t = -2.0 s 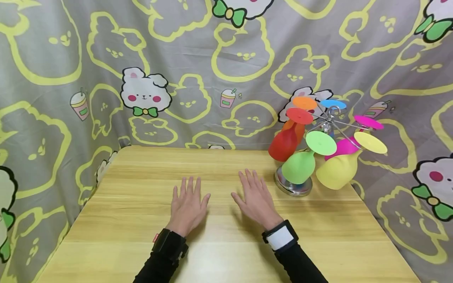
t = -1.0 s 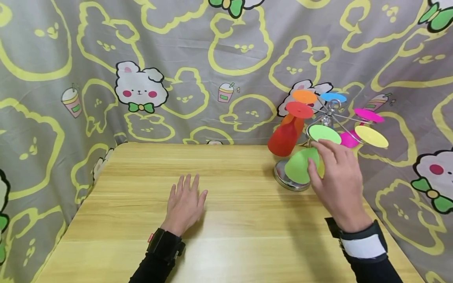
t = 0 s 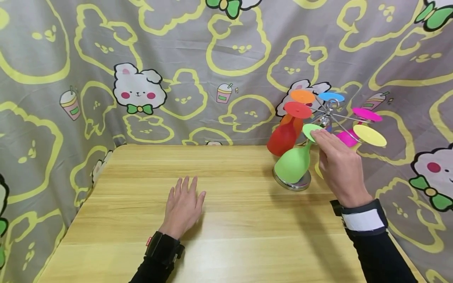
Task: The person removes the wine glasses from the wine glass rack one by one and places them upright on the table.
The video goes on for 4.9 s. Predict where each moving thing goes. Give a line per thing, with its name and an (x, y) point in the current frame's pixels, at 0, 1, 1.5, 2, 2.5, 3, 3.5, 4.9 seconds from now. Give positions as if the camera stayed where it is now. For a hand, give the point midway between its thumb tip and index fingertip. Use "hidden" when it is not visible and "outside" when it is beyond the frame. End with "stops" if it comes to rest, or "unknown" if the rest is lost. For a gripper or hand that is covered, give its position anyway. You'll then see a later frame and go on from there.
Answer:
green plastic wine glass: (297, 159) (303, 146) (316, 150) (310, 166) (301, 179) (282, 175) (259, 183) (227, 184)
right hand: (321, 138) (328, 124) (345, 125) (358, 137) (335, 155) (296, 182) (270, 198) (232, 203)

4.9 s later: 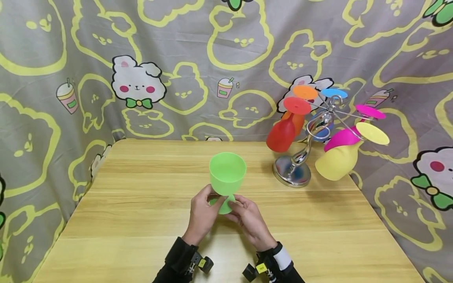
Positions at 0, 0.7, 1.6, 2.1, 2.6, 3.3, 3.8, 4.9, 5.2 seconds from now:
green plastic wine glass: (226, 181) (204, 174) (150, 185) (139, 177) (129, 162) (122, 149) stops
left hand: (231, 193) (212, 187) (157, 193) (151, 189) (142, 174) (134, 160) (133, 162) (166, 176) (192, 189)
right hand: (232, 200) (235, 204) (262, 205) (259, 207) (259, 208) (256, 210) (255, 211) (250, 196) (247, 196)

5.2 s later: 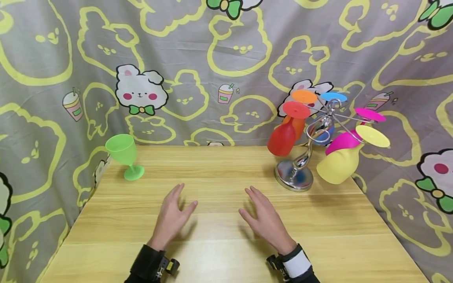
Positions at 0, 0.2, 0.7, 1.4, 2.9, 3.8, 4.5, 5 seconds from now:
yellow plastic wine glass: (343, 162) (343, 162) (343, 162) (343, 162) (343, 166) (336, 149) (361, 162) (335, 173)
left hand: (193, 193) (204, 201) (216, 205) (214, 204) unknown
right hand: (247, 200) (246, 200) (246, 201) (294, 188) (374, 139) (366, 120) (398, 127) (383, 130)

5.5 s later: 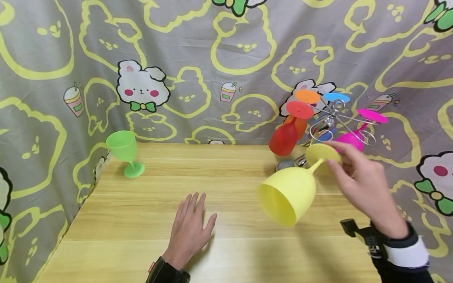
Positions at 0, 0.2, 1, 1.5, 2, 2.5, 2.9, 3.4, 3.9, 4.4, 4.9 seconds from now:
yellow plastic wine glass: (294, 189) (277, 191) (231, 198) (227, 196) (226, 196) (224, 195) (214, 194) (193, 186) (177, 191) (172, 184) (162, 172)
left hand: (212, 205) (214, 205) (226, 202) (231, 207) (229, 207) (227, 207) (215, 205) (195, 197) (184, 201) (180, 196) (170, 185)
right hand: (331, 153) (305, 166) (245, 203) (235, 208) (231, 207) (230, 207) (242, 203) (260, 205) (267, 210) stops

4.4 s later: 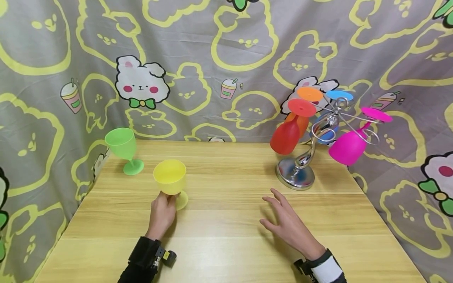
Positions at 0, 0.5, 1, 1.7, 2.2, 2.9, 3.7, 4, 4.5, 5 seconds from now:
yellow plastic wine glass: (171, 182) (161, 171) (157, 161) (153, 153) stops
left hand: (180, 194) (170, 183) (165, 173) (163, 164) (161, 161) (158, 168) (204, 187) (211, 191) (217, 196) (216, 196)
right hand: (267, 210) (267, 212) (267, 212) (267, 214) (266, 215) (265, 208) (252, 191) (251, 189) (254, 186) (278, 151)

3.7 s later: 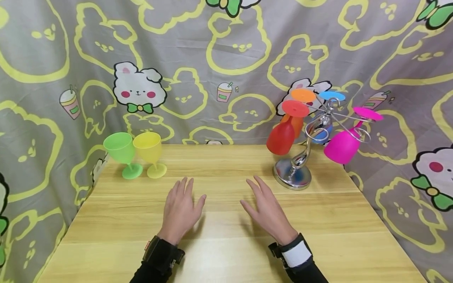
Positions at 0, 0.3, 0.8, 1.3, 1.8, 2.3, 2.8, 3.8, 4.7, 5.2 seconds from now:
red plastic wine glass: (284, 134) (284, 134) (284, 134) (284, 134) (284, 134) (281, 135) (278, 132) (292, 136) (254, 170) (252, 168)
left hand: (201, 188) (208, 192) (214, 197) (214, 197) (213, 196) stops
right hand: (249, 191) (248, 189) (251, 186) (272, 151) (298, 109) (296, 113) (292, 103) (317, 104) (287, 140) (272, 170)

